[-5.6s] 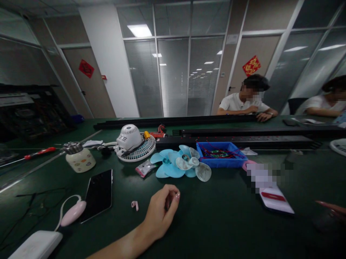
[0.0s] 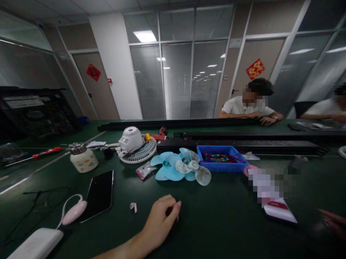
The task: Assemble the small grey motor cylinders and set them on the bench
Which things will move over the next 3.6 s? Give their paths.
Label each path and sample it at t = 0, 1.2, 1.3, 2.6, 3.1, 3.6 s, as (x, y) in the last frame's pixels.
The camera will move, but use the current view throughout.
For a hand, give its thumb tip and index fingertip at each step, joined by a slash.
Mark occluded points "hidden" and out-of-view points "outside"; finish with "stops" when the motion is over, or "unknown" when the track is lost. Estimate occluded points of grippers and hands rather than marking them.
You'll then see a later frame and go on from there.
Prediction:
small grey motor cylinder: (321, 230) (312, 235) (264, 258) outside outside outside
left hand: (146, 202)/(142, 222) (149, 215)/(149, 221) (160, 245)/(161, 225) (152, 215)/(154, 208) (146, 202)/(149, 203) (145, 202)/(148, 203)

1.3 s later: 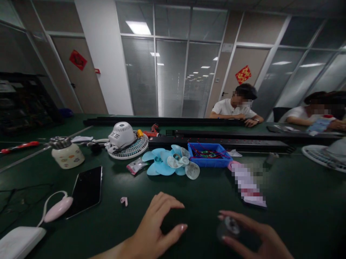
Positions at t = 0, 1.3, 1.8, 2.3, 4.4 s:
small grey motor cylinder: (228, 229) (189, 253) (236, 233) (282, 213) hidden
left hand: (148, 228)/(149, 212) (141, 205)/(143, 199) (136, 194)/(138, 195) stops
right hand: (194, 239)/(189, 215) outside/(149, 248) unknown

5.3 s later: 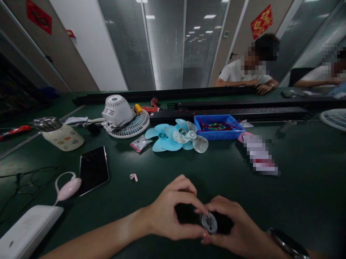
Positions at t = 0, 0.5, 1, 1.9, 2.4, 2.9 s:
small grey motor cylinder: (208, 222) (209, 226) (209, 224) (217, 212) (265, 197) (323, 179)
left hand: (172, 242)/(174, 216) (179, 230)/(185, 225) (152, 185)/(157, 180) (141, 168)/(145, 164) (134, 165)/(140, 162) (135, 167)/(140, 162)
right hand: (167, 245)/(166, 219) (169, 246)/(170, 226) (169, 247)/(161, 215) (180, 225)/(174, 201) unknown

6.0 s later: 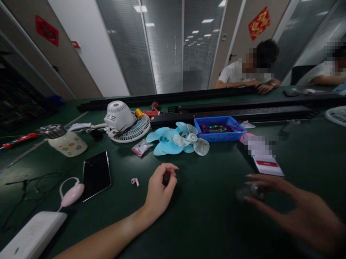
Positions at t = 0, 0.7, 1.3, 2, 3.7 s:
small grey motor cylinder: (251, 192) (193, 231) (196, 236) (193, 235) (320, 173)
left hand: (137, 174)/(141, 170) (170, 252)/(173, 220) (165, 246)/(185, 223) (151, 179)/(149, 170) (136, 167)/(140, 169)
right hand: (222, 196)/(221, 176) (161, 256)/(161, 220) (161, 254)/(160, 217) (160, 256)/(160, 218) (212, 187)/(204, 168)

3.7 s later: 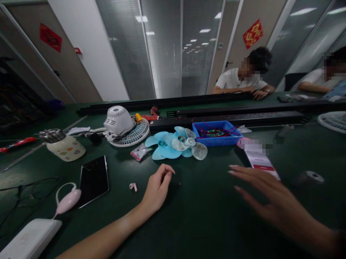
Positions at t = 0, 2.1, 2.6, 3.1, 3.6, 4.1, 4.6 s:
small grey motor cylinder: (309, 179) hidden hidden (243, 196) (197, 238) stops
left hand: (134, 173)/(138, 175) (137, 175)/(141, 177) (138, 176)/(142, 178) (140, 179)/(145, 179) outside/(171, 240) (173, 254)/(175, 243) (149, 184)/(149, 180)

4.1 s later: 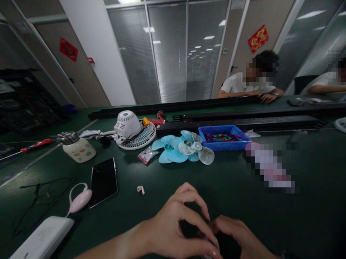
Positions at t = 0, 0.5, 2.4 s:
small grey motor cylinder: (210, 248) (210, 247) (327, 190)
left hand: outside/(186, 249) (156, 188)/(156, 184) (150, 178)/(151, 178)
right hand: outside/(172, 241) outside/(167, 240) (216, 201)/(207, 180)

